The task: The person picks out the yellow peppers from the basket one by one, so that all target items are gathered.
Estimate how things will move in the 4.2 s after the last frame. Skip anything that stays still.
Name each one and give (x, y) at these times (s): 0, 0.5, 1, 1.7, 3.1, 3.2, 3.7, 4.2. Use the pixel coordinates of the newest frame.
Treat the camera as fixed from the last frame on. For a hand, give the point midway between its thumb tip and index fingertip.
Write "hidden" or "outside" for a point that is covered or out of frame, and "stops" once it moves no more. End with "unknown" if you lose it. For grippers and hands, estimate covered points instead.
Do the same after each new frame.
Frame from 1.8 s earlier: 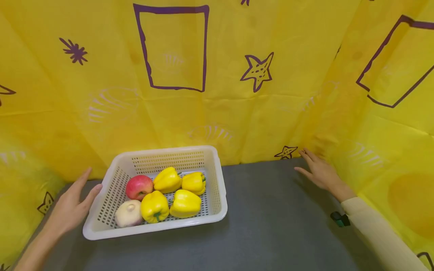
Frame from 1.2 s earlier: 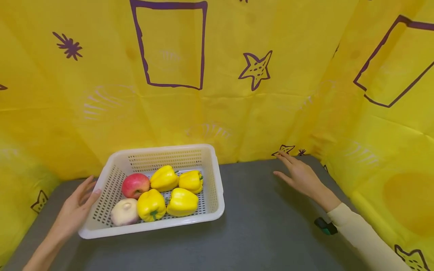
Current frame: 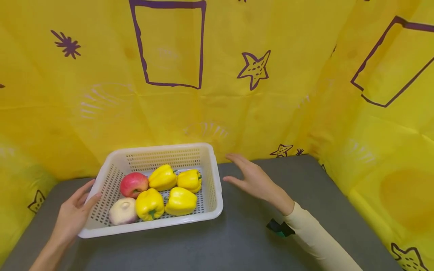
yellow bell pepper: (181, 202) (181, 202) (181, 202) (181, 202) (178, 198) (178, 196) (184, 179) (195, 167)
right hand: (223, 169) (205, 173) (186, 183) (166, 199) (173, 198) (174, 196) (185, 180) (199, 169)

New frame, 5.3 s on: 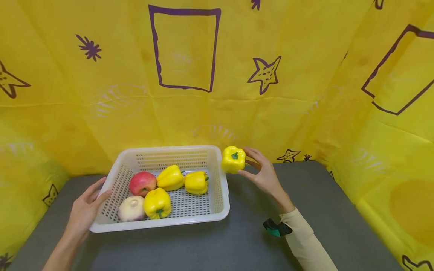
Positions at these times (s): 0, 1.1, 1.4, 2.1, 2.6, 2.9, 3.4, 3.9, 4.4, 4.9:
yellow bell pepper: (233, 160) (241, 170) stops
right hand: (238, 161) (245, 169) (246, 169) (257, 159) (249, 157) (243, 159) (224, 162) (204, 159) (195, 165) (192, 168)

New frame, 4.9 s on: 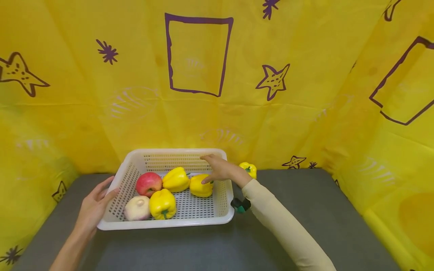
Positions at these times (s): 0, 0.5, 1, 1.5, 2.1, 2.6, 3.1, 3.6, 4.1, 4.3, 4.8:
yellow bell pepper: (201, 186) (201, 186) (200, 185) (200, 182) (203, 178) (208, 173) (218, 168) (232, 160) (252, 156) (257, 157) (271, 166)
right hand: (197, 170) (198, 178) (198, 181) (197, 181) (198, 175) (203, 172) (214, 167) (228, 160) (248, 156) (255, 156) (269, 165)

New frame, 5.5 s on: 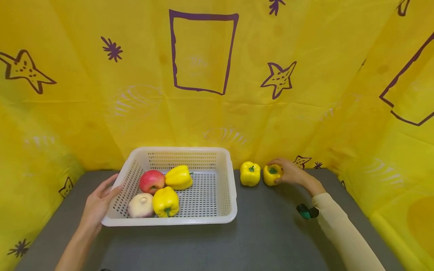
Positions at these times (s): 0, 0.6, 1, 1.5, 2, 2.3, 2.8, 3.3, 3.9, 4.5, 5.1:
right hand: (270, 175) (270, 175) (271, 174) (273, 168) (264, 164) (258, 164) (241, 164) (217, 170) (191, 183) (169, 197) (160, 205)

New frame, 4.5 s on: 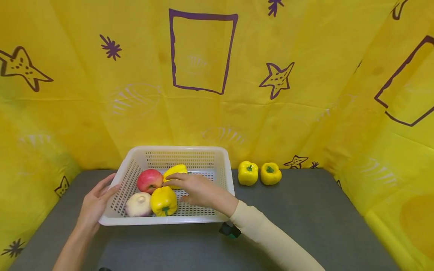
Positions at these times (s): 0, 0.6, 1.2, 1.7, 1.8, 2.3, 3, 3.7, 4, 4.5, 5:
yellow bell pepper: (164, 202) (164, 202) (163, 202) (166, 200) (168, 199) (175, 192) (195, 171) (218, 160) (228, 157) (252, 158) (272, 156)
right hand: (168, 196) (159, 204) (157, 207) (162, 205) (164, 204) (174, 194) (196, 173) (220, 160) (231, 158) (254, 158) (275, 156)

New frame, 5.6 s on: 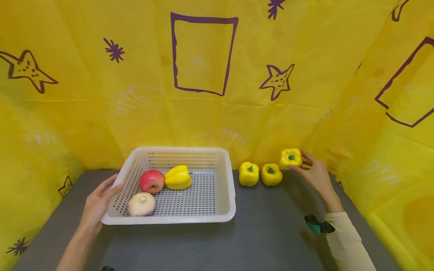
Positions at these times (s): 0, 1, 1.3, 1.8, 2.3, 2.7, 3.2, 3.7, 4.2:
yellow bell pepper: (291, 159) (294, 173) stops
right hand: (295, 158) (301, 169) (301, 170) (301, 170) (303, 170) (307, 167) (298, 159) (272, 156) (253, 154)

